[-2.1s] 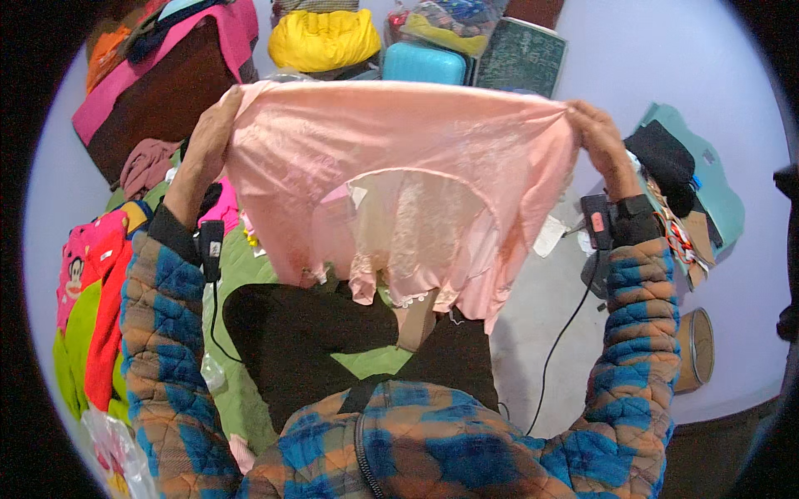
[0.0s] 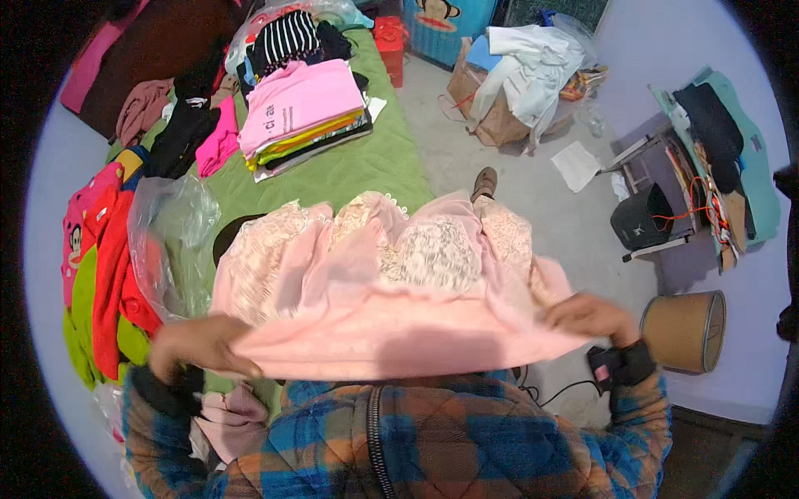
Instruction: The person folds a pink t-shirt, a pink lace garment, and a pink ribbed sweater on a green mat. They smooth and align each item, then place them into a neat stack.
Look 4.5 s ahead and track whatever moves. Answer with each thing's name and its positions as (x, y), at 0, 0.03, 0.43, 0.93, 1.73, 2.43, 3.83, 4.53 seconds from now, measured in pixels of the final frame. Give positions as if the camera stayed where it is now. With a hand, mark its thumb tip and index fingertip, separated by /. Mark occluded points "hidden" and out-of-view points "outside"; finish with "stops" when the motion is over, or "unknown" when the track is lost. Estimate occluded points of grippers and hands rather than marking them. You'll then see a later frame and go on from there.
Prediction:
pink lace garment: (393, 287) (392, 291) (385, 298) (402, 299) (388, 263) (393, 288) (396, 223) (443, 38)
left hand: (243, 370)/(238, 339) (261, 386)/(252, 357) (329, 224)/(319, 218) (371, 216)/(359, 203) (286, 154)/(279, 149) (267, 260)/(272, 238) (264, 104)/(257, 94) unknown
right hand: (578, 321)/(569, 318) (548, 341)/(540, 338) (488, 221)/(489, 217) (476, 233)/(473, 223) (502, 203)/(506, 203) (525, 312)/(526, 308) (561, 108)/(560, 101) unknown

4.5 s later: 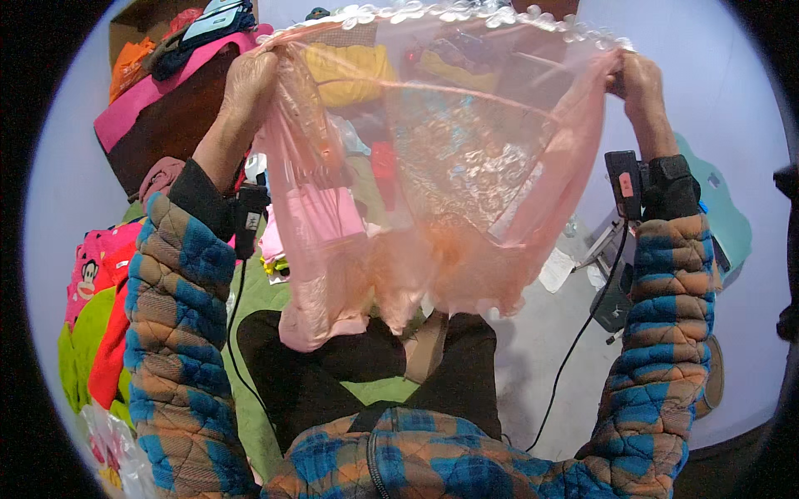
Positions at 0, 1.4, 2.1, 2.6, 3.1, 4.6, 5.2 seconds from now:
pink lace garment: (424, 175) (473, 247) (521, 189) stops
empty clear plastic bag: (202, 305) (202, 305) (202, 305) (202, 305) (202, 305) (140, 211) (155, 237)
left hand: (281, 56)/(291, 61) (353, 278)/(357, 279) (263, 344)/(254, 327) (262, 350)/(255, 341) (198, 377)/(172, 375) (148, 227)/(134, 223) outside
right hand: (613, 49)/(601, 57) (517, 164)/(513, 169) (468, 333)/(475, 333) (482, 318)/(489, 316) (489, 323)/(492, 320) (492, 337)/(493, 325) (479, 317)/(479, 313)

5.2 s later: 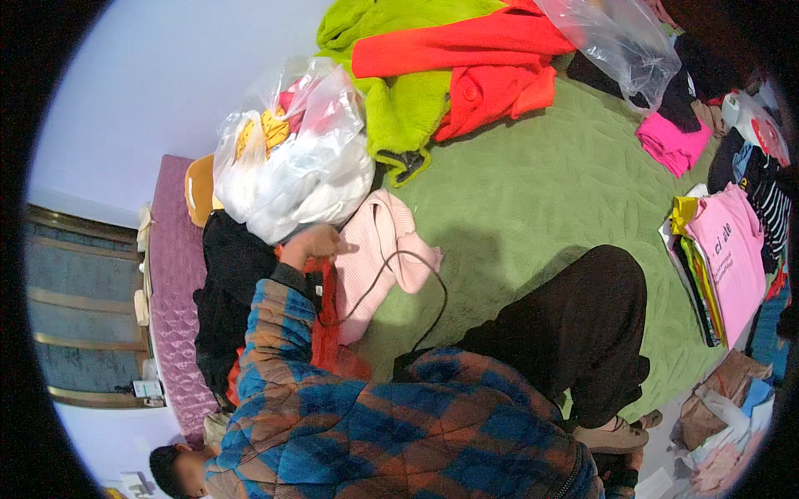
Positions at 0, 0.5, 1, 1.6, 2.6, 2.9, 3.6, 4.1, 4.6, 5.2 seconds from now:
pink ribbed sweater: (378, 256) (391, 247) (540, 137) (568, 197) (648, 180) (720, 158) hidden (791, 237) hidden hidden
left hand: (361, 247)/(344, 251) (385, 233)/(355, 225) (503, 124)/(521, 86) (536, 192)/(536, 184) (670, 65)/(685, 52) unknown
right hand: (625, 441)/(630, 438) (624, 445)/(627, 441) (620, 445)/(622, 446) (613, 450)/(622, 446) (661, 391)/(672, 374) (687, 320)/(716, 289) (680, 251)/(701, 206) unknown

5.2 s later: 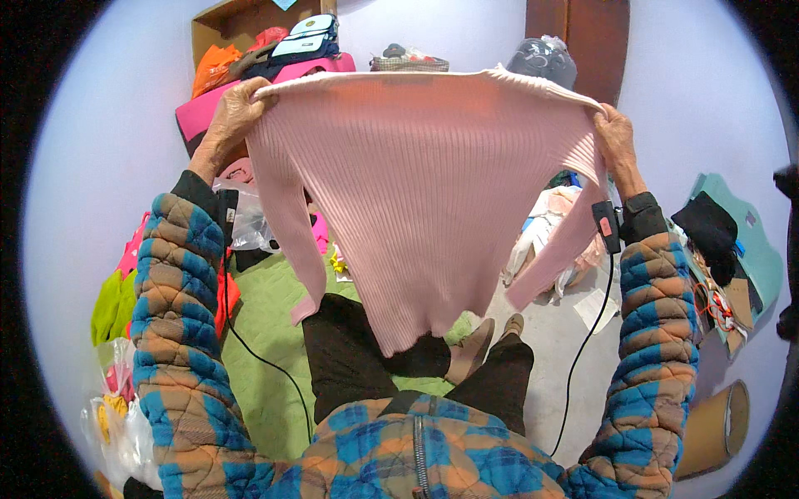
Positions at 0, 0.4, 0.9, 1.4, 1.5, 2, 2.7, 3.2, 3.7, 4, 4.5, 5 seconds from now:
pink ribbed sweater: (418, 193) (357, 262) (346, 346) (349, 343) (348, 344) (332, 361) (324, 362) (322, 361) (320, 357) (322, 355) (324, 351) (327, 347)
left hand: (275, 97)/(275, 94) (187, 237)/(190, 225) (272, 390)/(268, 384) (299, 390)/(311, 397) (300, 390)/(309, 392) (247, 397)/(257, 385) (250, 382)/(270, 371) (253, 374)/(258, 364) (249, 368)/(250, 351) (252, 370)/(251, 351) (253, 367)/(255, 348) (256, 356)/(259, 335)
right hand: (595, 112)/(586, 108) (546, 265)/(535, 261) (425, 402)/(415, 392) (387, 396)/(382, 386) (386, 403)/(380, 396) (346, 432)/(328, 438) (345, 437)/(347, 439) (345, 435)/(351, 438) (346, 430)/(331, 437) (346, 426)/(329, 433) (344, 415)/(332, 424) (343, 398)/(342, 402)

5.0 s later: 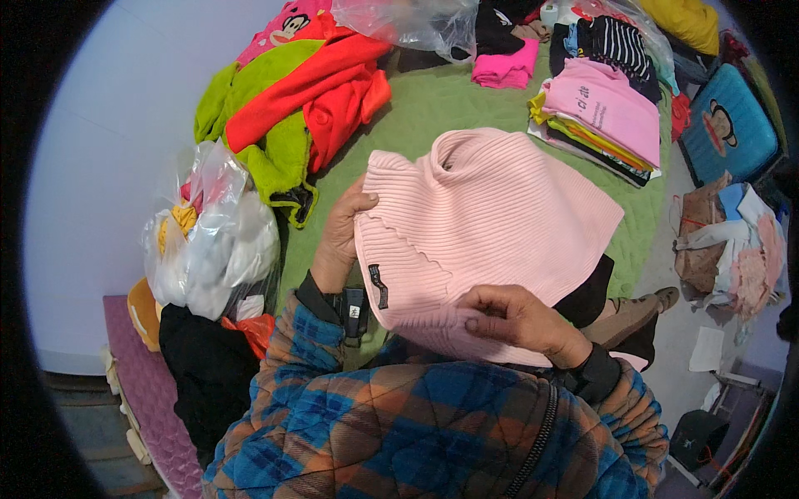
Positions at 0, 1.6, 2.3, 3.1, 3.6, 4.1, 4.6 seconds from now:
pink ribbed sweater: (484, 235) (502, 223) (500, 221) (503, 225) (505, 223) (510, 215) (511, 213)
left hand: (374, 200)/(392, 167) (422, 196)/(445, 162) (415, 186)/(437, 175) (421, 190)/(442, 181) (440, 214)/(450, 196) (461, 264)/(478, 234) (455, 263)/(479, 229)
right hand: (466, 326)/(459, 323) (482, 283)/(490, 270) (483, 269)/(487, 270) (477, 287)/(479, 277) (470, 299)/(470, 290) (472, 280)/(463, 266) (482, 262)/(483, 246)

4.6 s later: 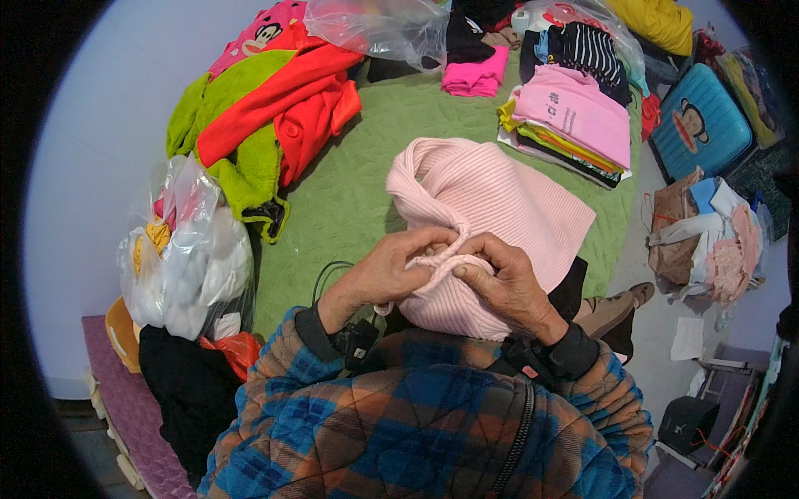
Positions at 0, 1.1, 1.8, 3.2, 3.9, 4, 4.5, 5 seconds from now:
pink ribbed sweater: (483, 222) (484, 220) (483, 222) (481, 230) (579, 80) (657, 72) (656, 214) (448, 274)
left hand: (430, 274)/(452, 240) (450, 281)/(443, 253) (447, 260)/(445, 258) (406, 236)/(407, 201) unknown
right hand: (457, 272)/(457, 257) (455, 270)/(459, 259) (454, 276)/(453, 265) (492, 299)/(492, 277) (616, 263)/(609, 255) (662, 275)/(657, 266) (665, 385)/(662, 363) (533, 359)/(526, 348)

